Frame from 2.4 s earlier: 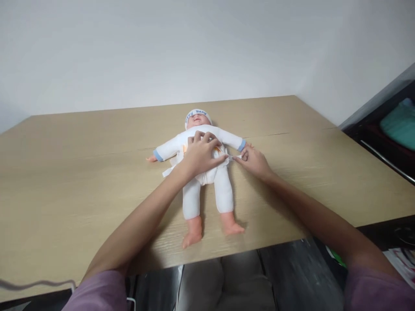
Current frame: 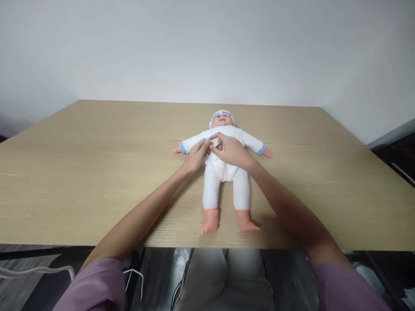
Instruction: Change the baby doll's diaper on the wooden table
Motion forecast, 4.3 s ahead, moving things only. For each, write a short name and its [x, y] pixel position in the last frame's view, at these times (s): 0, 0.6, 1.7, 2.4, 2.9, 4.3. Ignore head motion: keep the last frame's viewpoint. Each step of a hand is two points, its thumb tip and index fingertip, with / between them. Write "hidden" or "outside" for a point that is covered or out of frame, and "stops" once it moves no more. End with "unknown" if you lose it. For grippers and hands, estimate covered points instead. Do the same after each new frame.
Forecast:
left hand: [212, 138]/[209, 150] [208, 144]/[204, 144] [222, 178]/[213, 182] [220, 177]/[217, 181] [219, 177]/[215, 175] [221, 172]/[215, 175]
right hand: [213, 147]/[210, 142] [222, 145]/[214, 137] [232, 186]/[228, 178] [230, 189]/[229, 179] [232, 187]/[234, 180] [234, 179]/[238, 173]

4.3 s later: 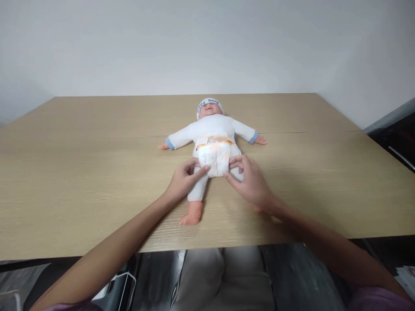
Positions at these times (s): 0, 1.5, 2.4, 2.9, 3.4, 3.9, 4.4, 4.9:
baby doll in white outfit: [214, 137] [214, 137] [213, 137] [223, 152] outside outside outside outside
white diaper with orange print: [215, 156] [216, 157] [217, 159] [238, 172] outside outside outside outside
left hand: [211, 166]/[206, 171] [193, 156]/[194, 144] [190, 143]/[185, 131] [195, 161]/[181, 156] unknown
right hand: [226, 173]/[231, 166] [243, 160]/[238, 144] [241, 143]/[241, 126] [241, 151]/[241, 146] [262, 291]/[244, 263] [258, 310]/[252, 296] [256, 282]/[253, 285] outside

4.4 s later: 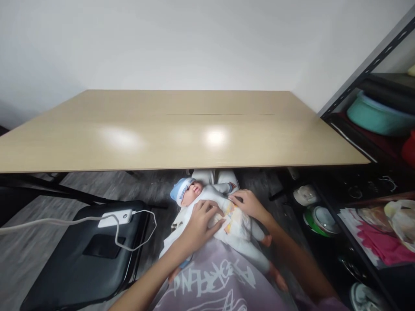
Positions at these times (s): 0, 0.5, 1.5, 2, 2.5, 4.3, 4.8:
baby doll in white outfit: [217, 210] [217, 210] [215, 211] [211, 215] [210, 221] [208, 221] [207, 224]
white diaper with orange print: [235, 222] [233, 227] [249, 231] hidden hidden hidden [227, 176]
left hand: [224, 220]/[224, 217] [226, 221]/[227, 219] [245, 223]/[243, 208] [241, 219]/[240, 205] [241, 236]/[239, 221] [240, 234]/[238, 220] [238, 240]/[242, 223]
right hand: [230, 196]/[230, 202] [224, 205]/[218, 202] [246, 232]/[251, 242] unknown

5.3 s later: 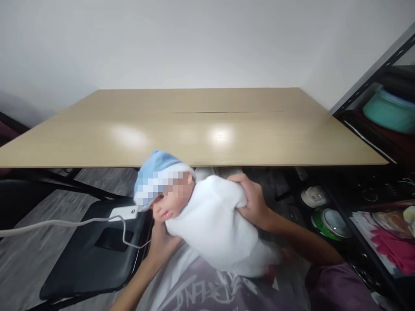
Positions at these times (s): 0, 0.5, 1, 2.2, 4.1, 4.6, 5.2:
baby doll in white outfit: [224, 232] [226, 170] [222, 154] [217, 108] [217, 104] stops
right hand: [233, 197]/[227, 184] [248, 154]/[254, 151] [248, 147]/[253, 145] [241, 111]/[242, 102] unknown

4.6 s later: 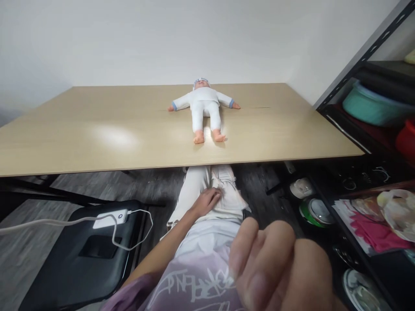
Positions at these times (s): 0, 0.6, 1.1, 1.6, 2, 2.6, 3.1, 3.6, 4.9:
white diaper with orange print: [227, 192] [227, 192] [225, 190] [228, 202] [221, 191] [212, 171] [207, 164] [203, 150] [204, 134]
left hand: [220, 195]/[222, 197] [219, 195]/[220, 195] [217, 188]/[216, 191] [230, 189]/[230, 195] [223, 205]/[225, 194] [211, 181]/[214, 179] [208, 194]/[209, 193] [188, 136]/[191, 123] [205, 83]/[204, 72]

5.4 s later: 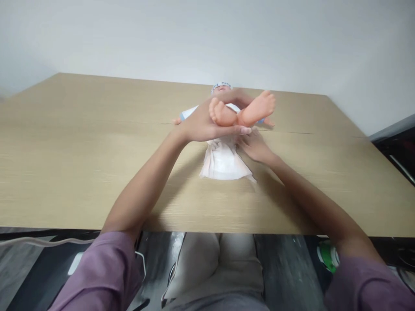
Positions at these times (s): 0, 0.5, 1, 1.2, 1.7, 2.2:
baby doll in white outfit: [224, 112] [228, 121] stops
left hand: [253, 135]/[250, 113] [222, 161]/[226, 141] [201, 171]/[214, 162] [197, 169]/[216, 162] [201, 172]/[217, 166] [212, 180]/[217, 161]

